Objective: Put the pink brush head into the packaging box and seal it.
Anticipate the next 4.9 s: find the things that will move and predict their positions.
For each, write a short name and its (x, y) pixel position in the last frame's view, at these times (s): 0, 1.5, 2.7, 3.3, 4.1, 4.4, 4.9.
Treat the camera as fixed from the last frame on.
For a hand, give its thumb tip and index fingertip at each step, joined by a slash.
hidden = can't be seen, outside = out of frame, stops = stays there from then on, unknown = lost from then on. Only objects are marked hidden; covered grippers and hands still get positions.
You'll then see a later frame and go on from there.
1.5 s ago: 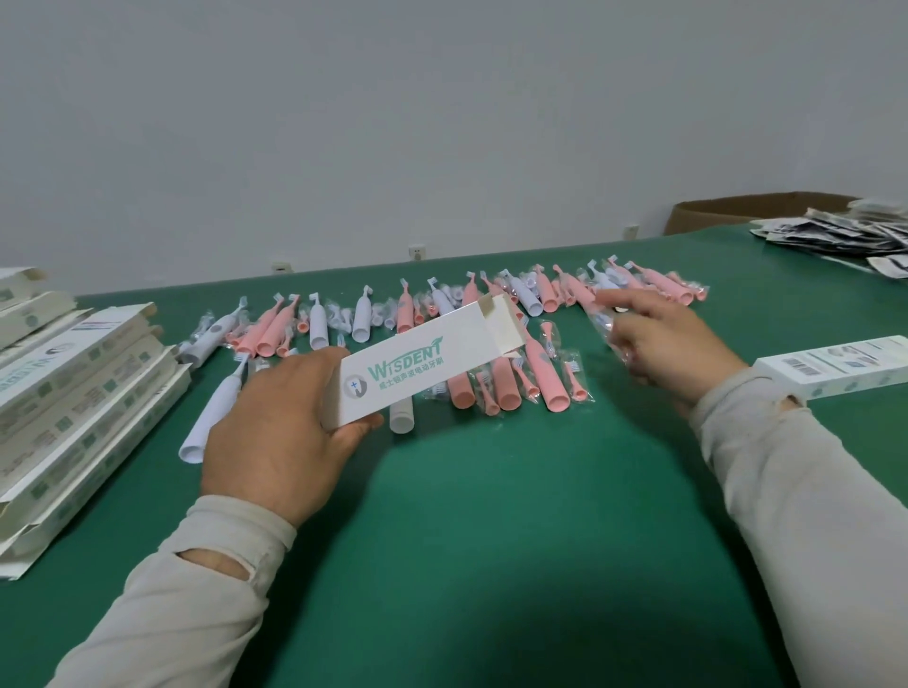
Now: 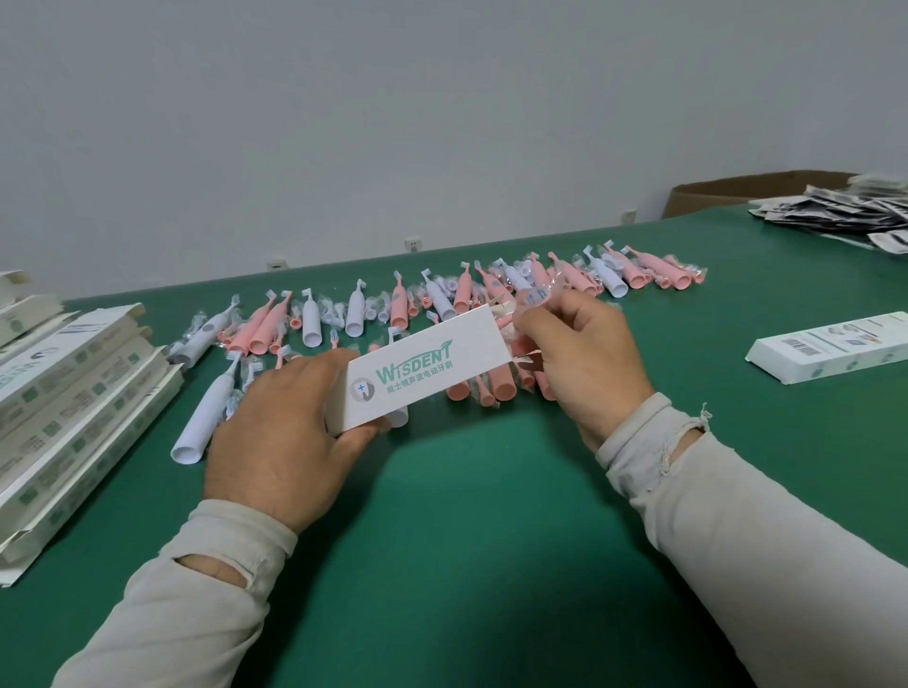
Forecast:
wrapped pink brush head: (526, 305) (508, 308) hidden hidden hidden hidden hidden
wrapped pink brush head: hidden hidden hidden (589, 327) (530, 299) (525, 311) (505, 320)
right hand: (515, 312)/(512, 330) (511, 312)/(522, 288) (603, 334)/(593, 322) (585, 310)/(564, 298) (532, 300)/(557, 272) (538, 306)/(553, 286) (514, 299)/(509, 310)

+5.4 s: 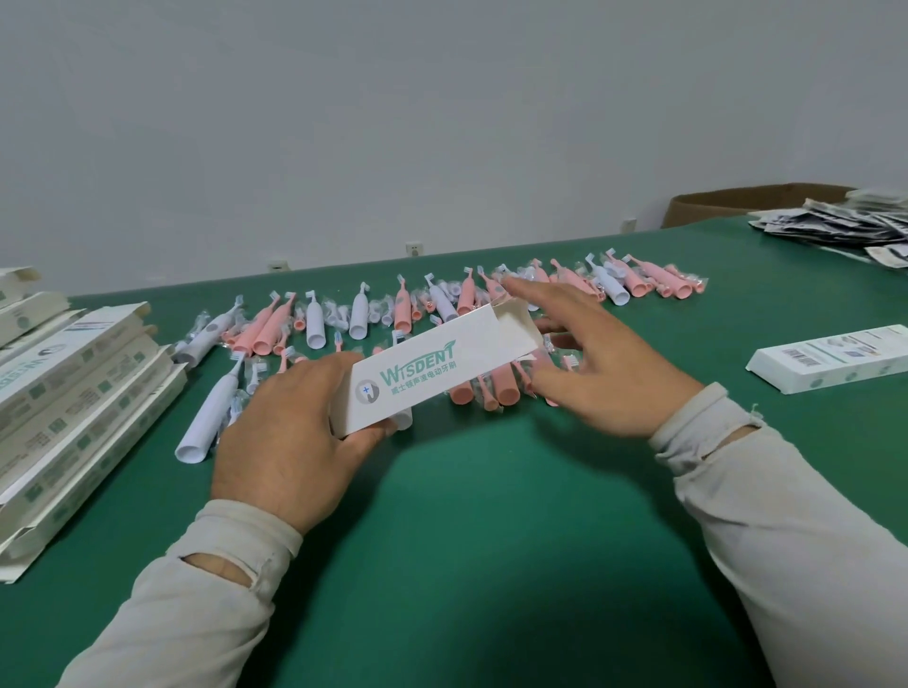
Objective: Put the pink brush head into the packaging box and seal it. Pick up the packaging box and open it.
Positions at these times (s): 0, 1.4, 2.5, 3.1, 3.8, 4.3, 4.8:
white Wisdent packaging box: (430, 366) (425, 365) (480, 354) (875, 354) outside hidden hidden
left hand: (391, 420)/(366, 361) (392, 416)/(364, 359) (457, 431)/(416, 345) (515, 485)/(515, 447) (516, 475)/(508, 459) (338, 394)/(338, 384) outside
right hand: (524, 369)/(492, 283) (504, 324)/(502, 307) (492, 394)/(443, 336) (885, 375)/(898, 350) (832, 396)/(878, 374) (401, 377)/(400, 364) (415, 381)/(412, 371)

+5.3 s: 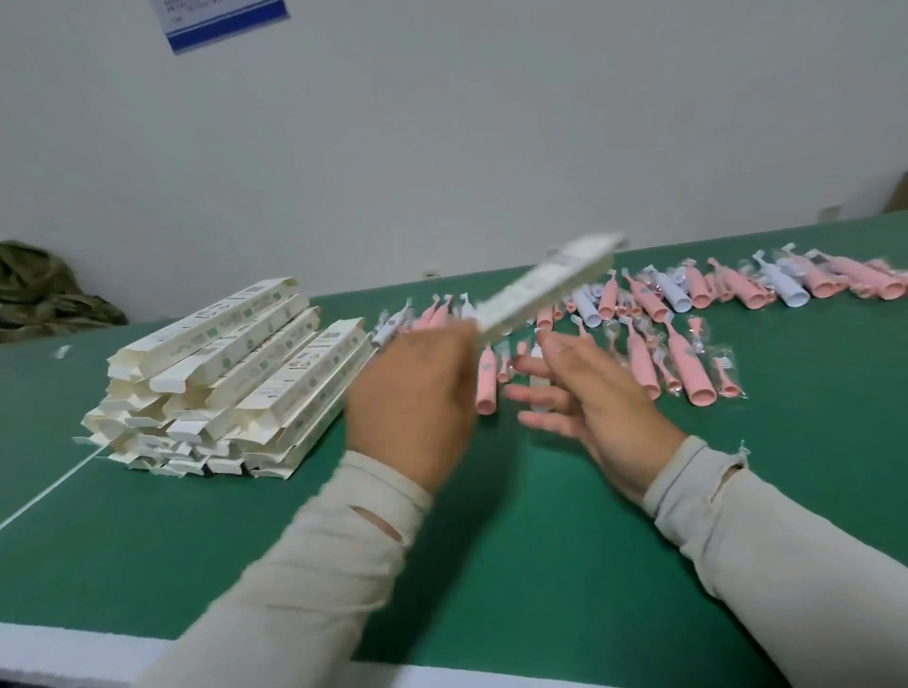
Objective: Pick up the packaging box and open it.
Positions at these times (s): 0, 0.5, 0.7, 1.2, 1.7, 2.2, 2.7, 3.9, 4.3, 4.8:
white Wisdent packaging box: (532, 291) (503, 343) (462, 333) (453, 341) (460, 336) (477, 349) (473, 355) (569, 327) (553, 341) (517, 372)
left hand: (457, 362)/(467, 352) (530, 315)/(556, 331) (476, 296)/(515, 313) (454, 313)/(491, 320) (514, 330)/(531, 340) (512, 325)/(550, 340) (489, 318)/(544, 326) (527, 388)/(505, 360) (552, 368)/(520, 325) (544, 394)/(520, 348)
right hand: (539, 338)/(521, 341) (555, 341)/(527, 357) (571, 331)/(550, 367) (516, 384)/(533, 365) (525, 380)/(530, 388) (536, 385)/(547, 383) (528, 378)/(532, 349) (622, 293)/(617, 306) (608, 321)/(604, 334) (602, 353)/(585, 334)

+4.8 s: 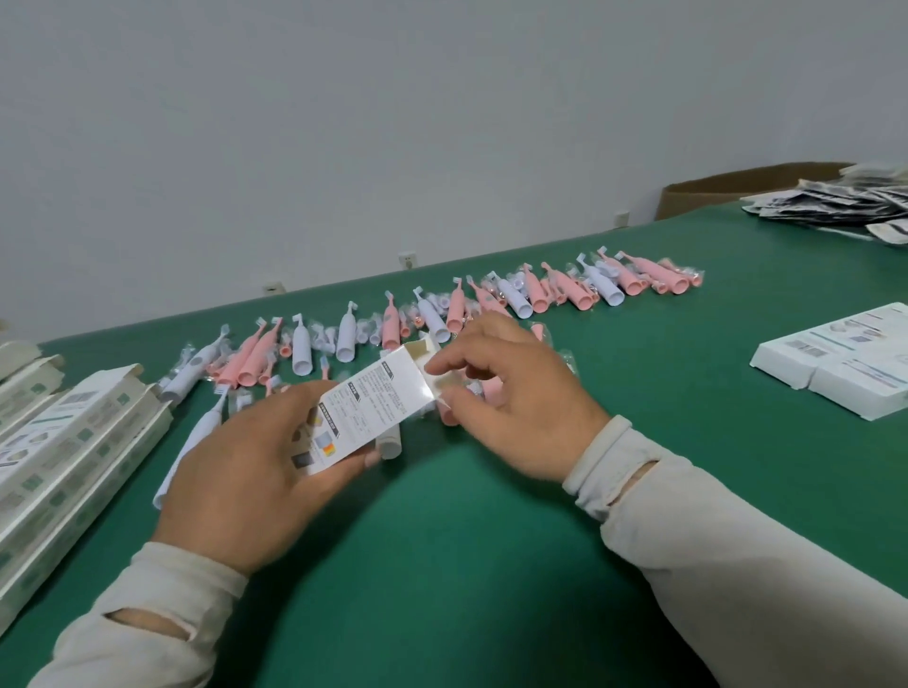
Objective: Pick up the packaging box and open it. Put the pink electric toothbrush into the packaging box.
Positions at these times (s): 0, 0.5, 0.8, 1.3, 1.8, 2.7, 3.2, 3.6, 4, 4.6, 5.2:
white Wisdent packaging box: (363, 407) (370, 428) (361, 408) (367, 405) (366, 409) (365, 412) (364, 419) (364, 421) (361, 417) (359, 411) (365, 408)
pink electric toothbrush: (523, 376) (523, 376) (523, 376) (523, 376) (547, 373) (487, 331) (485, 344) (479, 356) (451, 365) (411, 387) (409, 386)
left hand: (380, 454)/(351, 389) (384, 481)/(362, 403) (368, 457)/(341, 392) (371, 453)/(338, 394) (374, 456)/(343, 397) (371, 458)/(340, 394) (374, 463)/(340, 397) (375, 463)/(344, 398) (374, 460)/(340, 396) stops
right hand: (447, 385)/(426, 365) (450, 420)/(405, 350) (540, 329)/(534, 308) (539, 371)/(535, 364) (554, 362)/(563, 368) (492, 347)/(486, 332) (496, 363)/(484, 345) (494, 352)/(480, 343) (464, 368)/(461, 361) (486, 348)/(478, 336) (462, 373)/(440, 365)

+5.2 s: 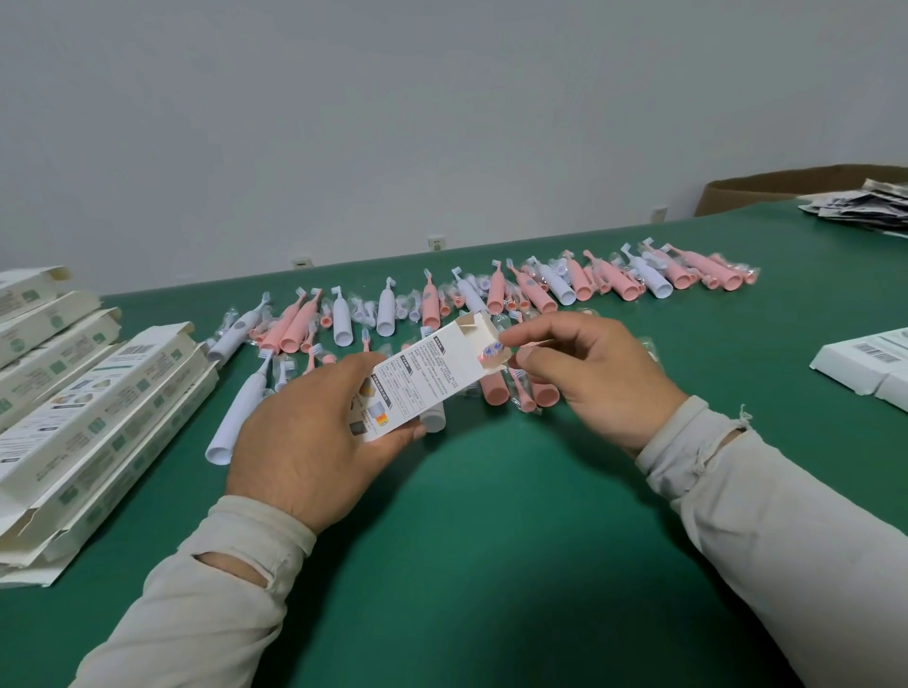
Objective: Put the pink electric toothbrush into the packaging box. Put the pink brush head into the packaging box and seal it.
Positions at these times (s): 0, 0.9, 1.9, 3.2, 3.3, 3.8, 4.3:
white Wisdent packaging box: (418, 379) (435, 354) (438, 364) stops
wrapped pink brush head: hidden hidden hidden (568, 300) (570, 300) (538, 322) hidden
left hand: (425, 425)/(394, 366) (396, 426)/(367, 350) (399, 418)/(368, 342) (397, 415)/(368, 345) stops
right hand: (517, 351)/(498, 341) (506, 344)/(519, 326) (528, 360)/(503, 365) (563, 299)/(592, 270) (567, 301)/(597, 273) (538, 316)/(537, 320) (529, 344)/(536, 333)

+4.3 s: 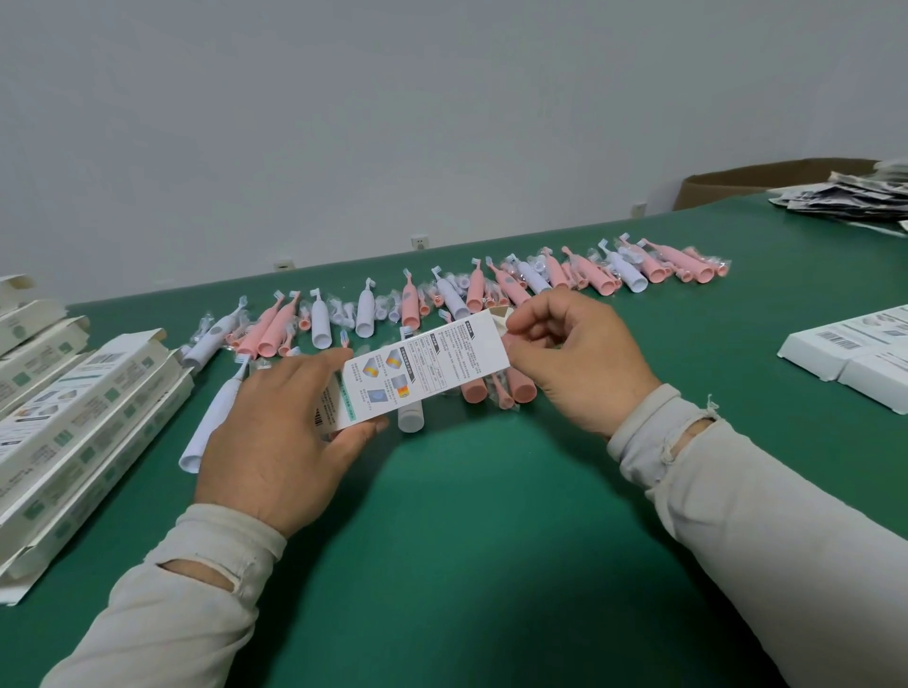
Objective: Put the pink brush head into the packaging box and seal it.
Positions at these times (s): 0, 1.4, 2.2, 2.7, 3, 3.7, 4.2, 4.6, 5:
white Wisdent packaging box: (418, 366) (399, 349) (413, 363) (419, 366) (421, 363) (418, 353) (419, 355) (444, 338) (523, 328)
wrapped pink brush head: hidden (515, 288) (518, 315) hidden hidden hidden hidden hidden hidden
left hand: (375, 420)/(347, 351) (357, 402)/(325, 341) (364, 414)/(339, 342) (369, 418)/(345, 344) (371, 417)/(343, 343) (376, 408)/(345, 343) (373, 411)/(344, 343) (402, 425)/(374, 336) (504, 472)/(472, 336)
right hand: (502, 340)/(509, 329) (549, 293)/(542, 289) (551, 304)/(541, 306) (502, 337)/(506, 323) (538, 352)/(512, 268) (511, 311)/(510, 292) (501, 320)/(504, 315) (519, 305)/(527, 270) (454, 362)/(501, 341)

